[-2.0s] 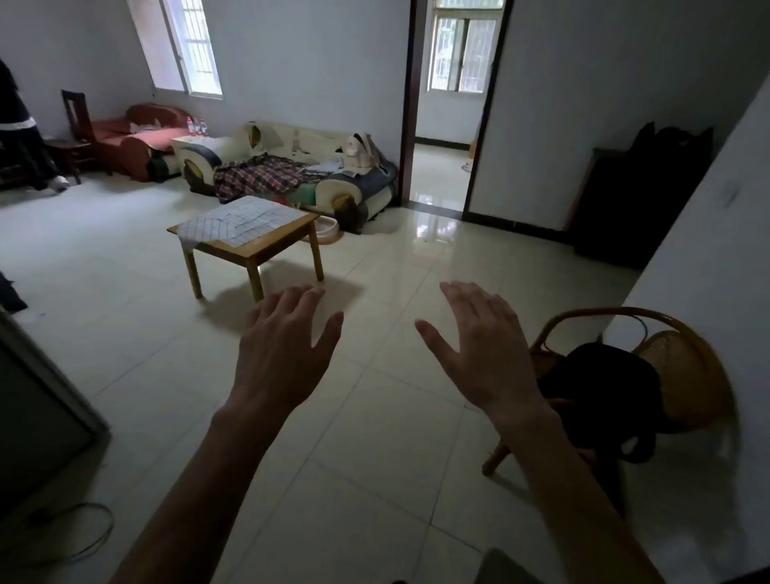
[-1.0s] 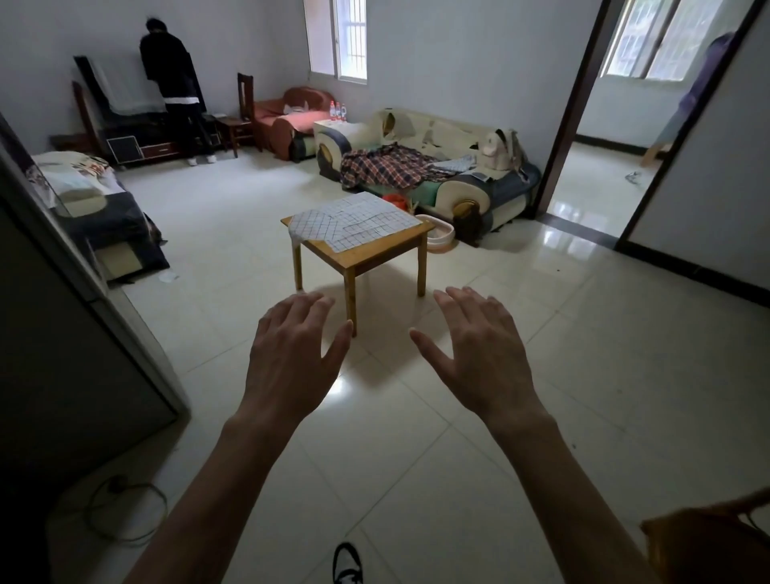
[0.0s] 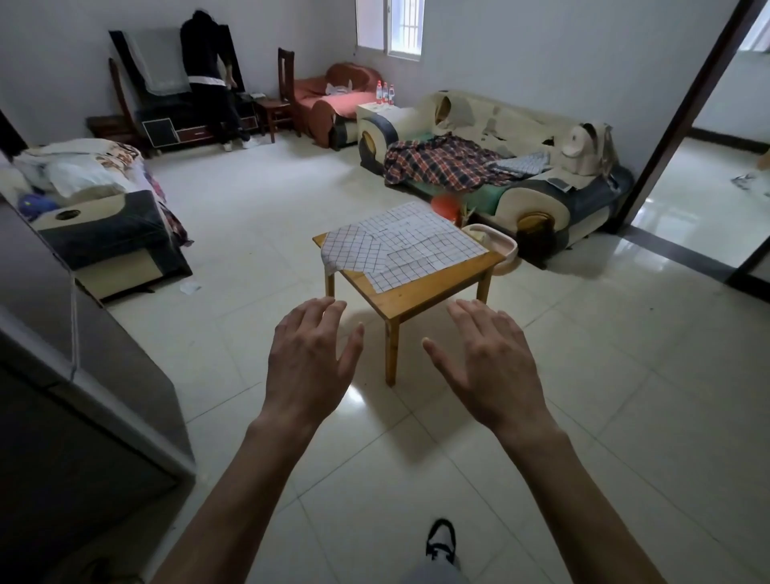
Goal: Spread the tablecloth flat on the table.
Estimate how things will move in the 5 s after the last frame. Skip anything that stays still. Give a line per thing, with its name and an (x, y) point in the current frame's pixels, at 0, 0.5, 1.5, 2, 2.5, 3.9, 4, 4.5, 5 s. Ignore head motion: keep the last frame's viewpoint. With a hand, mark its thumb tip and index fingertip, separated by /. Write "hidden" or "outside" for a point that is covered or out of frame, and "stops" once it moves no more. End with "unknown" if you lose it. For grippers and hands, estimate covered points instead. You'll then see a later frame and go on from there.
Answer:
left hand: (360, 328)/(340, 310) (426, 243)/(408, 238) (439, 195)/(428, 195) (445, 187)/(436, 186) (457, 179)/(447, 178) (430, 239)/(425, 232) (429, 242)/(425, 234) (425, 243)/(425, 242) (420, 220)/(419, 222)
right hand: (426, 342)/(449, 307) (465, 249)/(477, 233) (467, 192)/(473, 188) (468, 180)/(474, 179) (473, 173)/(474, 170) (442, 234)/(437, 227) (442, 235)/(436, 229) (442, 236)/(441, 236) (445, 216)/(440, 214)

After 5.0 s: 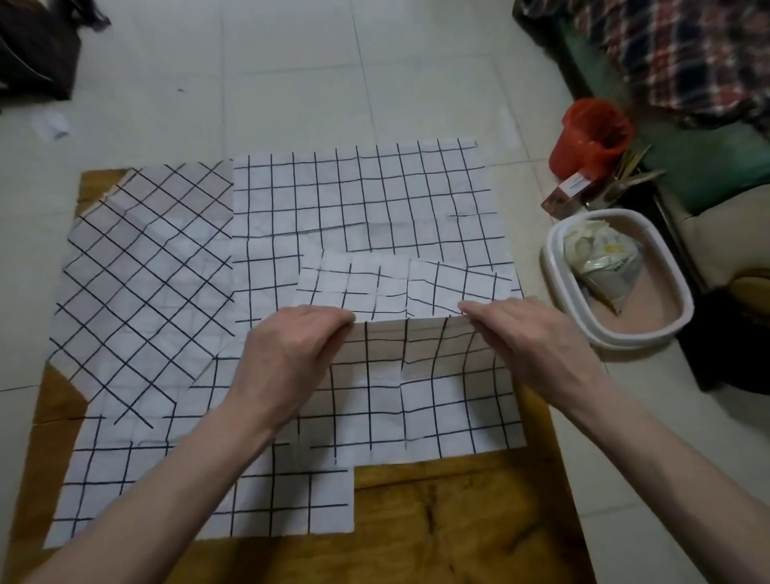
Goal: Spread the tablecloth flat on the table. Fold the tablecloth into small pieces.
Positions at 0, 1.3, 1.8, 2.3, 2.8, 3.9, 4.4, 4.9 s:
white grid-pattern tablecloth: (405, 328) (406, 351) (411, 346) (425, 348) (425, 342) (425, 338) (431, 341) (416, 354)
left hand: (348, 323)/(348, 319) (336, 468)/(354, 423) (405, 490)/(391, 428) (392, 483)/(376, 425) (395, 477)/(378, 422) (429, 458)/(414, 404) (450, 471)/(433, 413) (444, 472)/(431, 416)
right hand: (479, 321)/(467, 302) (494, 434)/(473, 400) (402, 481)/(412, 426) (429, 472)/(442, 418) (499, 444)/(516, 398) (528, 384)/(546, 369) (537, 393)/(535, 386) (464, 430)/(468, 408)

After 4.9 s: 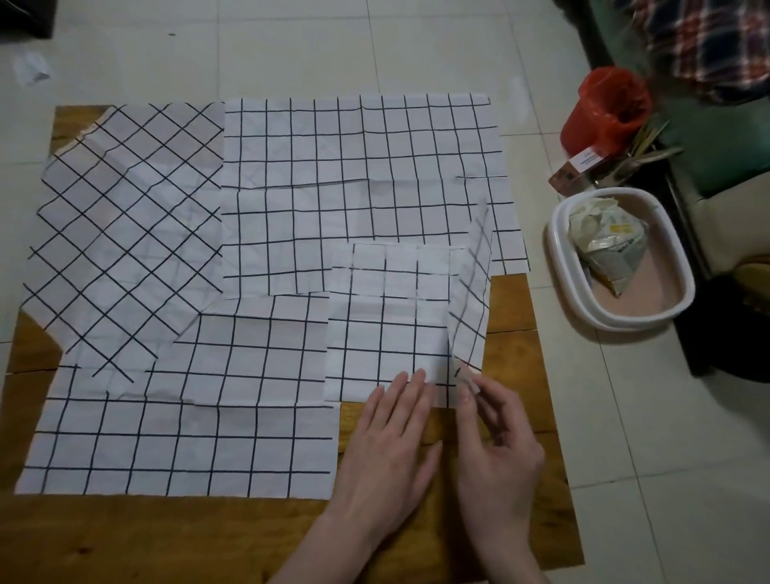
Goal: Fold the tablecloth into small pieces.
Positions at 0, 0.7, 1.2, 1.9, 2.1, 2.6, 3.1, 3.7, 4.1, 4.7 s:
white grid-pattern tablecloth: (415, 319) (383, 325) (383, 321) (418, 314) (421, 325) (420, 326) (420, 328) stops
left hand: (437, 439)/(427, 383) (338, 416)/(328, 360) (344, 420)/(333, 375) (405, 447)/(393, 394) (387, 443)/(372, 396) (411, 442)/(404, 389) (407, 439)/(402, 387) (403, 439)/(401, 387) (408, 446)/(399, 387) (424, 443)/(408, 394)
right hand: (464, 396)/(469, 373) (356, 394)/(355, 376) (417, 356)/(410, 331) (422, 387)/(432, 353) (412, 402)/(421, 370) (417, 433)/(420, 383) (423, 439)/(427, 385) (467, 420)/(484, 371) (472, 410)/(492, 366) (472, 356)/(496, 341)

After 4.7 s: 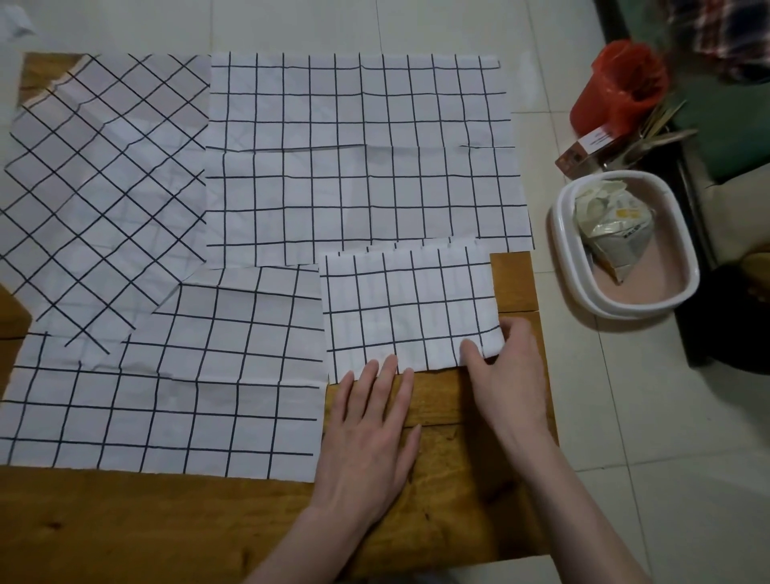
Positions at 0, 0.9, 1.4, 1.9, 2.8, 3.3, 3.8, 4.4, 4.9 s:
white grid-pattern tablecloth: (411, 309) (435, 335) (418, 329) (414, 332) (443, 336) (439, 334) (436, 335) (440, 346) (430, 387)
left hand: (414, 425)/(399, 374) (453, 456)/(443, 398) (392, 426)/(372, 370) (378, 431)/(376, 385) (403, 428)/(403, 374) (398, 434)/(397, 374) (396, 430)/(396, 375) (404, 427)/(397, 378) (414, 408)/(403, 363)
right hand: (468, 336)/(494, 322) (479, 383)/(479, 360) (407, 395)/(401, 349) (405, 403)/(402, 348) (425, 395)/(437, 358) (404, 427)/(417, 371) (453, 436)/(466, 375) (474, 371)/(478, 340) (451, 363)/(470, 338)

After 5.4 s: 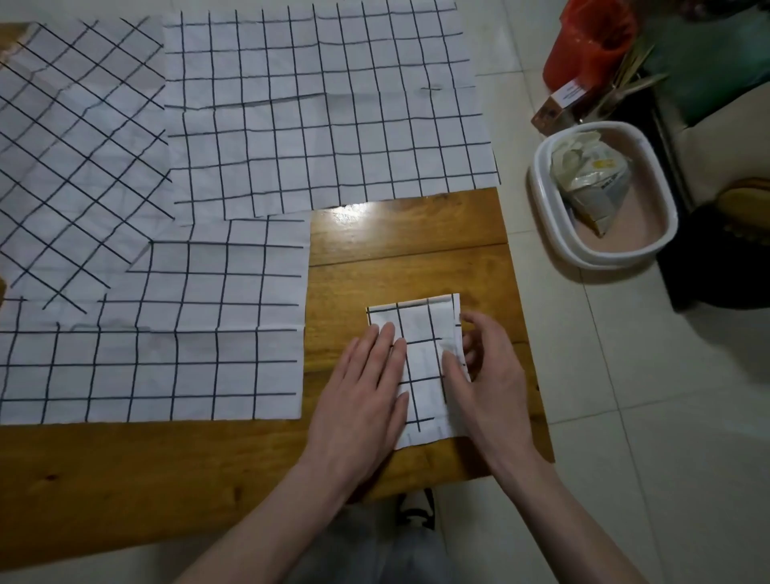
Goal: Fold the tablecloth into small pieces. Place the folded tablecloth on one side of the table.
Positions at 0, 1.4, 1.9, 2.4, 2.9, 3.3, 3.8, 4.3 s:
white grid-pattern tablecloth: (421, 368) (468, 379) (479, 370) stops
white grid-pattern tablecloth: (326, 99) (326, 99) (326, 99) (326, 99) (321, 114) (314, 144) (310, 179) (300, 206)
left hand: (404, 389)/(394, 338) (378, 397)/(363, 344) (186, 349)/(172, 309) (166, 241)/(164, 204) (218, 221)/(216, 190) (191, 216)/(178, 189) (251, 247)/(253, 213) (224, 245)/(218, 216)
right hand: (448, 352)/(461, 316) (430, 384)/(428, 342) (238, 344)/(242, 294) (216, 220)/(237, 188) (250, 202)/(284, 172) (264, 216)/(279, 187) (271, 232)/(294, 225) (291, 229)/(309, 193)

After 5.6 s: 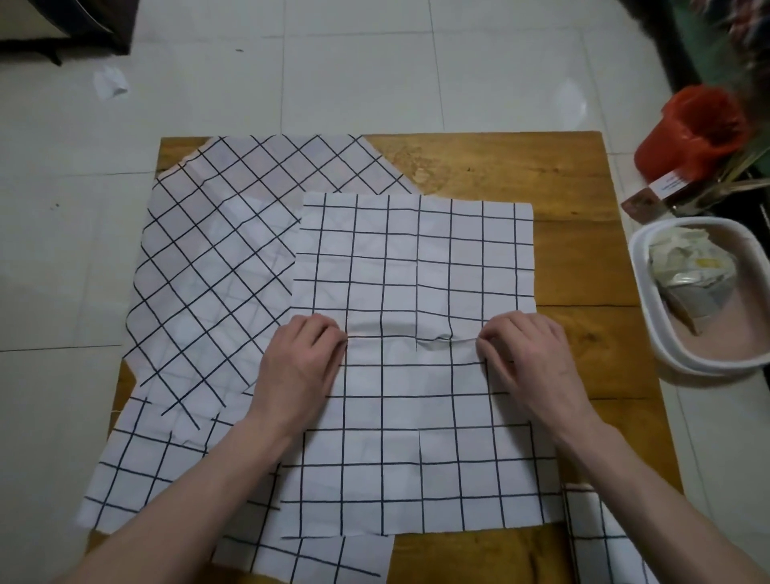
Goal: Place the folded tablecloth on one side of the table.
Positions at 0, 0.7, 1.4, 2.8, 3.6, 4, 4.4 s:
white grid-pattern tablecloth: (416, 344) (425, 354) (407, 316) (398, 324) (399, 323) stops
left hand: (340, 341)/(338, 338) (339, 354)/(332, 350) (263, 243)/(270, 239) (339, 463)/(331, 400) (354, 468)/(335, 404) (339, 465)/(320, 403) (336, 465)/(319, 404)
right hand: (483, 347)/(484, 338) (503, 351)/(503, 352) (556, 268)/(553, 255) (441, 444)/(451, 390) (373, 467)/(388, 404) (414, 463)/(430, 402) (465, 452)/(488, 398)

